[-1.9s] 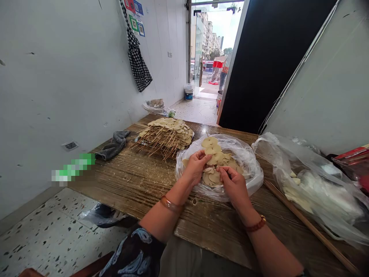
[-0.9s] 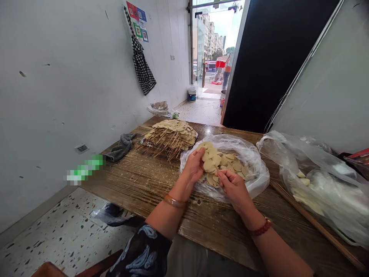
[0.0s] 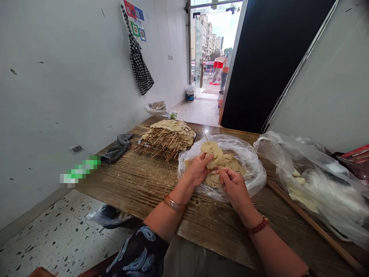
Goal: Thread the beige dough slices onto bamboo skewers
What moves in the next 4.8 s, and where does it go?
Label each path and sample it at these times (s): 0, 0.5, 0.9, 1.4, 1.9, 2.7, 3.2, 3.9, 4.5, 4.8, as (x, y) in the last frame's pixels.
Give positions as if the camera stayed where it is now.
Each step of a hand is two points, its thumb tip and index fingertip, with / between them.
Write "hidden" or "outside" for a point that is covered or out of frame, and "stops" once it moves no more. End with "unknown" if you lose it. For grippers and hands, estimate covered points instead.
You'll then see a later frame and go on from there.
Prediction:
bamboo skewer with dough slices: (213, 155) (211, 154) (212, 153) (216, 155) (232, 144) (212, 161) (222, 158) (231, 152) (219, 166) (215, 169)
beige dough slice: hidden hidden hidden hidden (208, 154) (204, 150) (217, 149) (227, 143) hidden hidden
beige dough slice: hidden hidden hidden hidden hidden hidden hidden (209, 158) (195, 146) (189, 145)
left hand: (215, 155)/(215, 154) (217, 157)/(212, 152) (215, 155)/(211, 151) (218, 158)/(212, 150) (207, 151)/(207, 151) (208, 151)/(206, 149) (210, 152)/(210, 150) (208, 163)/(209, 164) (197, 147)/(195, 147) (191, 145)/(189, 146)
right hand: (220, 169)/(216, 174) (216, 172)/(213, 177) (218, 171)/(215, 175) (222, 169)/(219, 170) (239, 162)/(234, 163) (219, 173)/(216, 171) (227, 167)/(227, 171) (234, 162)/(236, 168) (222, 171)/(226, 180) (218, 175)/(223, 184)

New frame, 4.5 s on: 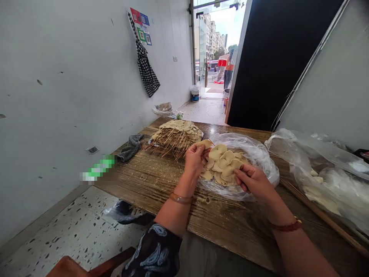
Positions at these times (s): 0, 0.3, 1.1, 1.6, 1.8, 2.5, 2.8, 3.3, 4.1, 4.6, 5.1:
bamboo skewer with dough slices: (229, 164) (225, 166) (226, 166) (227, 166) (227, 165) (225, 167) (225, 167) (224, 167) (224, 164) (221, 162) (214, 160)
beige dough slice: (205, 144) (198, 144) (200, 143) (201, 143) (204, 144) (201, 144) (203, 144) (204, 144) (214, 147) (212, 148) (202, 146)
left hand: (206, 145)/(204, 145) (200, 144)/(199, 144) (202, 144)/(200, 144) (205, 145)/(205, 145) (206, 146)/(206, 145) (201, 145)/(198, 145) (202, 145)/(199, 146) (204, 145)/(200, 145) (211, 148)/(208, 148) (212, 145)/(215, 145) (206, 144)/(205, 143)
right hand: (233, 169)/(236, 178) (228, 173)/(234, 182) (230, 173)/(235, 182) (230, 173)/(235, 182) (231, 173)/(235, 181) (230, 174)/(235, 183) (229, 174)/(234, 183) (227, 173)/(233, 183) (229, 171)/(231, 159) (228, 171)/(229, 160) (227, 175)/(225, 177)

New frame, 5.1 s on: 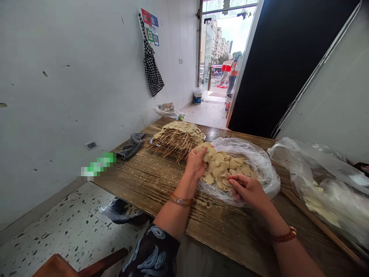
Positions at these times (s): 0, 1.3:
bamboo skewer with dough slices: (217, 164) (220, 156)
beige dough slice: (206, 149) (213, 142)
left hand: (210, 147)/(209, 146) (220, 155)/(220, 151)

